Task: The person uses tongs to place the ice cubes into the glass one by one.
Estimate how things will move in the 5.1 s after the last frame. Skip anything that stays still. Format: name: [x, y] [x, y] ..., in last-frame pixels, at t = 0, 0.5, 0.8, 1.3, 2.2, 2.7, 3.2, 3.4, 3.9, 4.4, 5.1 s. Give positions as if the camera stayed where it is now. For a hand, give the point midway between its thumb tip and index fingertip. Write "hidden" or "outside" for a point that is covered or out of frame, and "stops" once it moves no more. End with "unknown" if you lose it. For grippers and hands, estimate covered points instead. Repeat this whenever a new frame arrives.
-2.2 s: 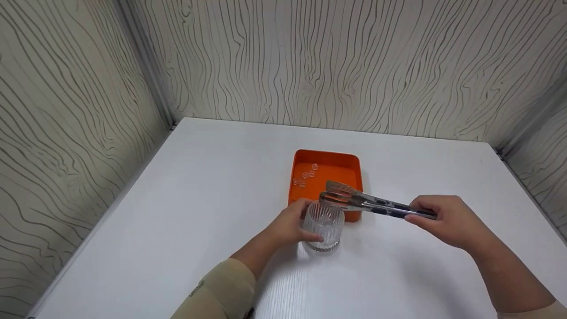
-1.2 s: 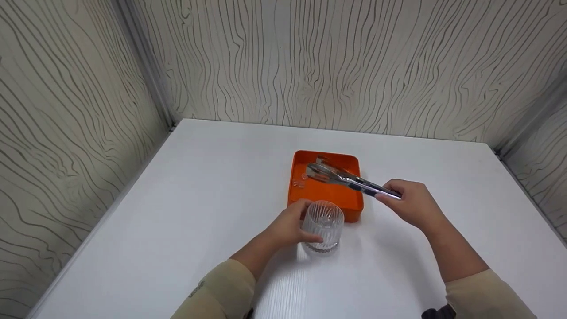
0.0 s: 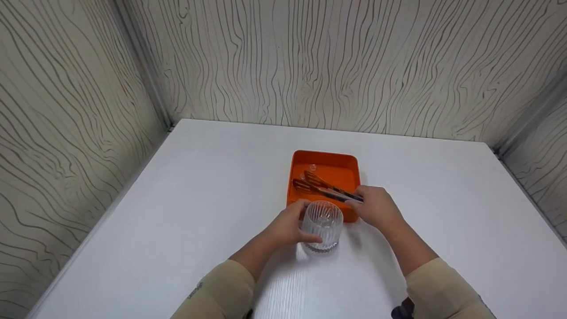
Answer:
metal tongs: [330, 191] [328, 191] [329, 192] [331, 193] [355, 186] [369, 187] [377, 200] [375, 206] [375, 212] [375, 206] [364, 196]
clear ice cube: hidden hidden hidden [300, 183] [317, 175] [324, 175] [328, 189] [325, 197] [324, 205] hidden hidden
right hand: [356, 212] [354, 213] [355, 214] [358, 215] [384, 207] [401, 210] [412, 221] [411, 225] [409, 230] [410, 225] [393, 218]

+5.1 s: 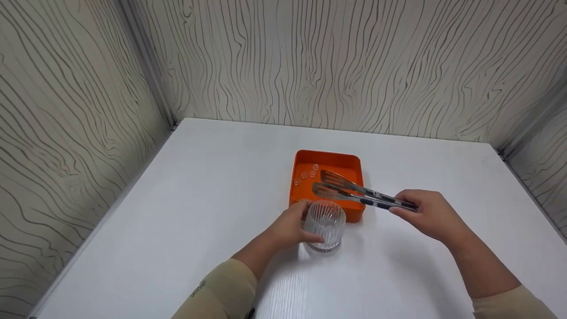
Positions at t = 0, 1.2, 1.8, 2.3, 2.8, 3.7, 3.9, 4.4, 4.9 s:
metal tongs: [367, 196] [331, 191] [328, 189] [328, 189] [332, 187] [356, 178] [362, 180] [375, 191] [379, 207]
clear ice cube: [297, 183] hidden hidden [297, 181] [299, 178] [313, 166] [314, 168] [321, 181] [322, 200]
right hand: [396, 218] [355, 214] [352, 211] [351, 210] [357, 209] [387, 201] [393, 202] [409, 212] [416, 224]

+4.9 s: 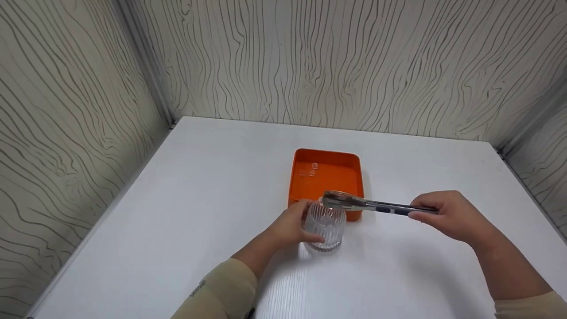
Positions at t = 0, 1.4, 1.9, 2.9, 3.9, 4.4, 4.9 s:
metal tongs: [379, 206] [373, 188] [365, 181] [337, 183] [333, 183] [334, 184] [340, 184]
right hand: [416, 223] [406, 210] [395, 204] [361, 205] [358, 205] [358, 206] [365, 204]

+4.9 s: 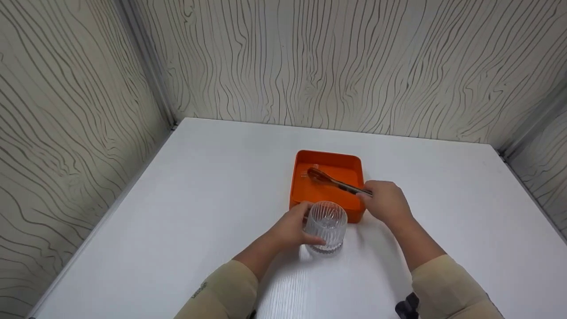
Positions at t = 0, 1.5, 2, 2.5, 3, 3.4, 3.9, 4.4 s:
metal tongs: [341, 185] [371, 204] [373, 216] [374, 210] [372, 204] [364, 194] [348, 184] [336, 182]
clear ice cube: [311, 174] [321, 190] [321, 208] hidden hidden hidden hidden hidden
right hand: [366, 205] [404, 226] [407, 235] [409, 232] [404, 225] [394, 217] [378, 207] [363, 205]

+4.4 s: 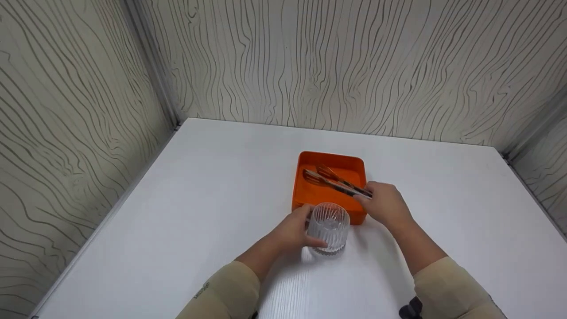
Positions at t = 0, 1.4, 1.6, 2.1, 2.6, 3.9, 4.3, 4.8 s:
metal tongs: [339, 183] [330, 186] [329, 186] [329, 187] [338, 183] [374, 194] [377, 208] [379, 219]
clear ice cube: hidden hidden hidden [302, 174] [307, 169] [328, 175] [327, 191] [328, 206]
right hand: [365, 207] [351, 210] [351, 210] [352, 210] [361, 206] [407, 221] [411, 233] [414, 242]

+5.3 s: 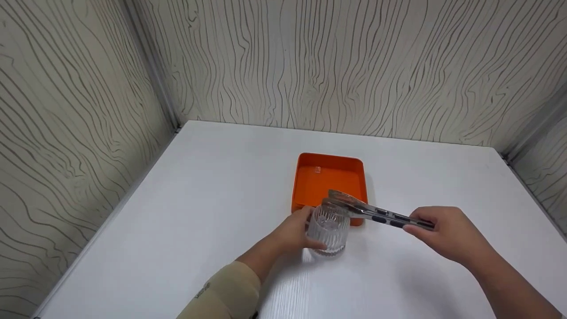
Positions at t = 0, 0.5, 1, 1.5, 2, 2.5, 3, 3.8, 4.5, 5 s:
metal tongs: [377, 214] [373, 200] [361, 186] [350, 181] [342, 181] [339, 181] [335, 181] [337, 180] [340, 180] [347, 177]
right hand: [412, 238] [405, 224] [392, 211] [377, 205] [366, 204] [362, 204] [358, 203] [359, 202] [361, 202] [373, 200]

